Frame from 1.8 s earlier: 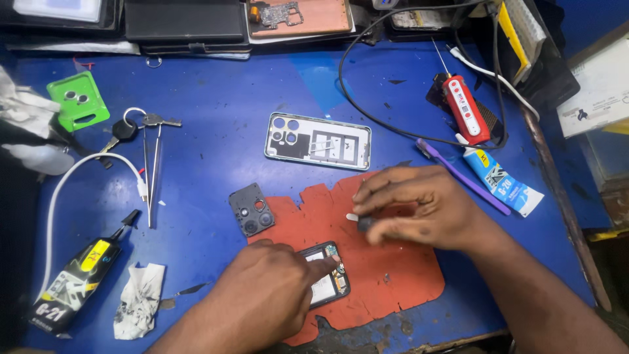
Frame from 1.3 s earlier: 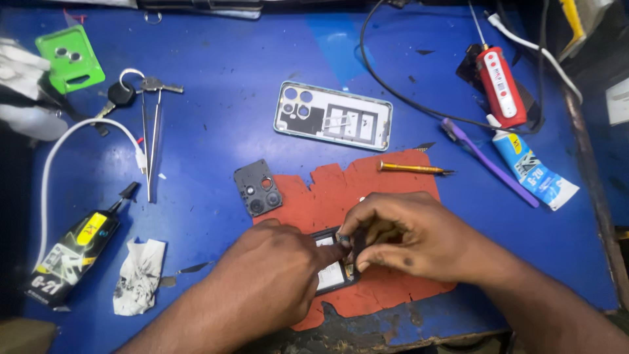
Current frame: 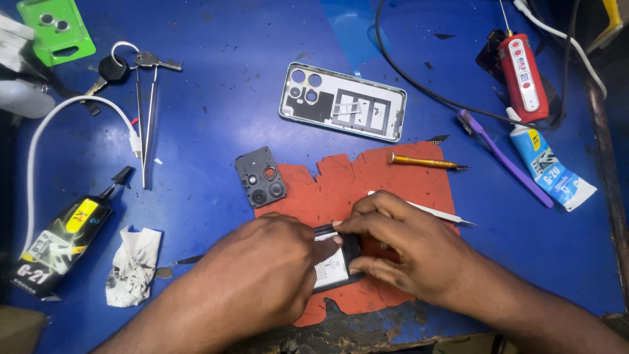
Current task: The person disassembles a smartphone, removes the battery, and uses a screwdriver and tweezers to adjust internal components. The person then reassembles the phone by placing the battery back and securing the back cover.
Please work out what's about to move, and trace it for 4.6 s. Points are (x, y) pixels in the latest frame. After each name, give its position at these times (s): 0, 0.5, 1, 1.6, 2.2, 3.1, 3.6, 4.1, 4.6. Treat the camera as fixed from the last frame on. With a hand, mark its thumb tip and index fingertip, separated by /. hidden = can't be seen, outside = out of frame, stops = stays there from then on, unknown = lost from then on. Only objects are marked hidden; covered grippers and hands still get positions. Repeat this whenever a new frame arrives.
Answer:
black plastic speaker cover: (352, 252) (352, 250) (351, 251) (351, 250) (350, 249) (351, 253) (376, 265) (399, 284) (396, 284)
opened smartphone body with white battery: (318, 260) (319, 259) (319, 260) (321, 257) (322, 257) (319, 256) (318, 259) (332, 269) (331, 270)
left hand: (305, 269)/(319, 252) (304, 269)/(314, 258) (304, 280)/(312, 272) (307, 309)/(328, 282) (320, 318)/(343, 285) (315, 301)/(327, 283) (302, 288)/(299, 287) (323, 280)/(349, 250) (316, 273)/(343, 248)
right hand: (355, 274)/(343, 228) (352, 274)/(344, 222) (354, 260)/(346, 224) (352, 251)/(348, 225) (367, 251)/(353, 223) (350, 248)/(347, 223) (393, 266)/(407, 261) (445, 294)/(444, 294) (436, 295)/(444, 289)

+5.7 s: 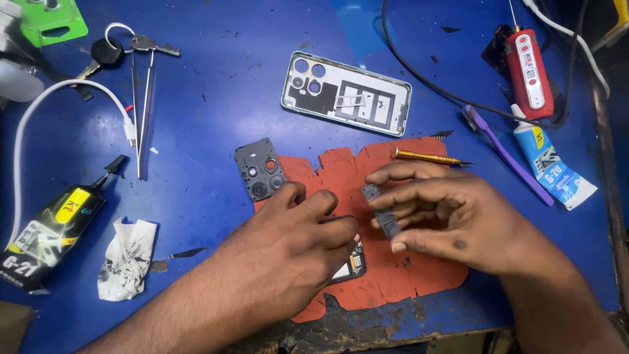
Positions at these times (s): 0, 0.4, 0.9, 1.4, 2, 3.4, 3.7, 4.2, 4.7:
black plastic speaker cover: (382, 210) (377, 222) (367, 253) (355, 250) (354, 250) (351, 249) (353, 251) (352, 247) (348, 246)
opened smartphone body with white battery: (340, 267) (341, 268) (339, 270) (326, 264) (326, 265) (329, 268) (324, 264) stops
left hand: (325, 273)/(323, 268) (329, 273)/(332, 257) (327, 277)/(335, 258) (304, 274)/(306, 267) (307, 271)/(315, 258) (313, 268)/(319, 254) (310, 257)/(310, 245) (312, 256)/(319, 239) (304, 247)/(311, 237)
right hand: (398, 243)/(377, 204) (392, 263)/(379, 211) (381, 288)/(367, 232) (369, 292)/(357, 241) (365, 294)/(355, 247) (365, 276)/(359, 253) (365, 284)/(360, 254) (360, 284)/(360, 265) (356, 275)/(352, 263)

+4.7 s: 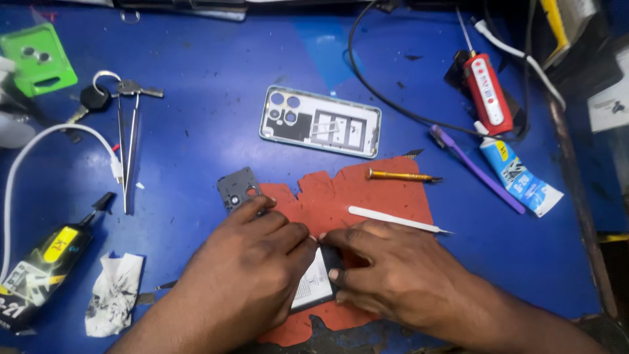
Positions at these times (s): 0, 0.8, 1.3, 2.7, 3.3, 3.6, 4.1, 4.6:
gold precision screwdriver: (403, 176) (403, 176) (397, 173) (391, 193) (389, 204) (388, 211) (382, 219) (384, 221)
left hand: (290, 270)/(296, 258) (306, 264)/(319, 236) (333, 294)/(314, 257) (331, 246)/(327, 215) (323, 237)/(322, 227) (324, 238)/(318, 231) stops
right hand: (342, 294)/(338, 282) (364, 277)/(355, 267) (405, 179)/(406, 167) (391, 200)/(420, 169) (385, 213)/(415, 186) (385, 217)/(414, 196) (379, 228)/(410, 208) (383, 230)/(417, 208)

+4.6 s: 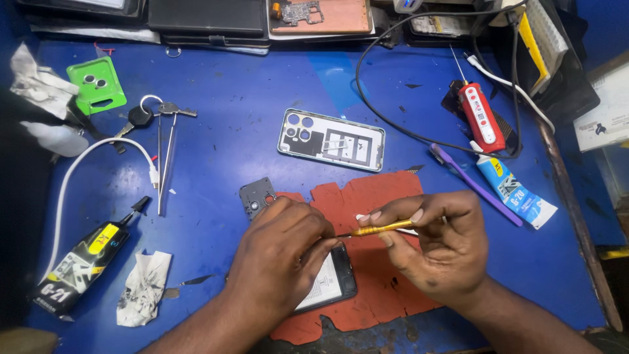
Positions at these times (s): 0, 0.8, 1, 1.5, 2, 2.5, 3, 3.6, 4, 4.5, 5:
black plastic speaker cover: (344, 270) (344, 270) (344, 270) (344, 270) (344, 270) (344, 270) (344, 270) (344, 270) (344, 270) (345, 271) (359, 266)
gold precision screwdriver: (389, 227) (392, 227) (385, 240) (368, 248) (360, 244) (355, 246) (353, 243) (384, 202) (403, 176) (426, 146) (397, 150)
opened smartphone body with white battery: (314, 285) (318, 280) (330, 284) (330, 284) (329, 284) (331, 282) (331, 283) (331, 284) (329, 284) (322, 286) (339, 278)
left hand: (334, 244)/(326, 237) (320, 266)/(324, 231) (319, 287)/(325, 281) (314, 299)/(324, 280) (316, 290)/(340, 262) (322, 289)/(341, 262) (315, 305)/(331, 271) (314, 316)/(330, 274) (314, 321)/(331, 272) (315, 322)/(337, 248) (338, 311)/(346, 254)
right hand: (389, 237)/(419, 215) (389, 235)/(408, 214) (382, 246)/(399, 224) (371, 253)/(383, 240) (364, 261)/(363, 245) (368, 260)/(364, 239) (355, 255)/(360, 233) (360, 266)/(347, 244) (359, 264)/(346, 249) (410, 152)/(436, 130) (383, 157)/(400, 138)

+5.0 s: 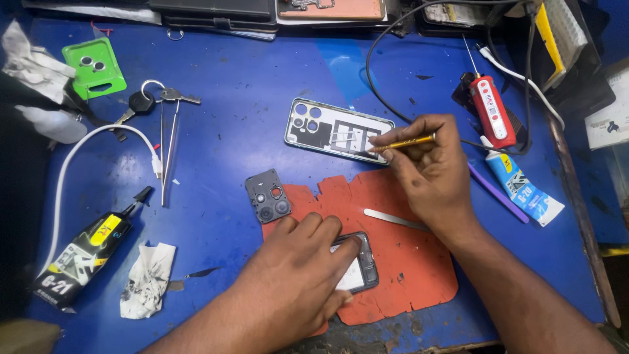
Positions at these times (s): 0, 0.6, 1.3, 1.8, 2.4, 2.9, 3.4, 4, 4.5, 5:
gold precision screwdriver: (405, 144) (392, 144) (398, 196) (403, 199) (395, 210) (394, 214) (408, 230) (397, 252) (389, 250) hidden
opened smartphone body with white battery: (344, 271) (327, 272) (322, 273) (322, 273) (322, 273) (322, 273) (322, 273) (337, 277) stops
left hand: (342, 305)/(351, 248) (334, 248)/(322, 226) (342, 223)/(336, 214) (338, 222)/(333, 219) (333, 227)/(328, 223) (329, 226)/(327, 223) (331, 245)/(327, 239) (327, 282)/(328, 283) stops
right hand: (390, 151)/(409, 132) (384, 149)/(397, 133) (400, 203)/(427, 185) (404, 207)/(435, 189) (396, 218)/(424, 202) (387, 221)/(416, 204) (411, 236)/(440, 216) (403, 265)/(415, 260) (394, 262)/(399, 248) (395, 278)/(384, 260)

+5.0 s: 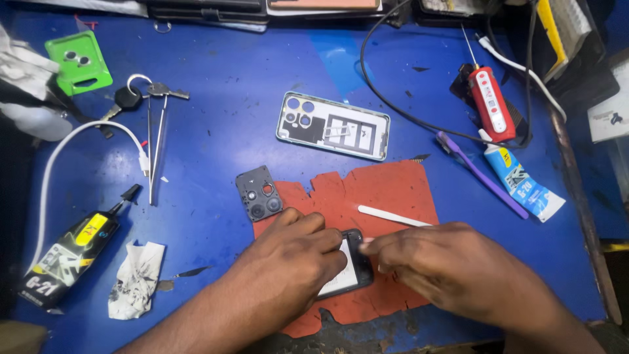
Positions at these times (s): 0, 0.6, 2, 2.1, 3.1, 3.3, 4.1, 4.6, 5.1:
gold precision screwdriver: hidden hidden (402, 243) (402, 242) (410, 236) (409, 236) (408, 240) (398, 253) (387, 258)
left hand: (323, 280)/(325, 279) (317, 272)/(318, 274) (347, 261)/(333, 245) (347, 261)/(333, 245) (344, 262)/(338, 250) (344, 261)/(340, 247) (342, 253)/(331, 243) (329, 276)/(323, 280) (324, 276)/(321, 279)
right hand: (391, 276)/(380, 258) (375, 266)/(374, 247) (399, 253)/(439, 233) (398, 252)/(438, 234) (396, 249)/(439, 219) (395, 250)/(440, 223) (407, 252)/(451, 229) (407, 259)/(421, 243) (396, 268)/(405, 247)

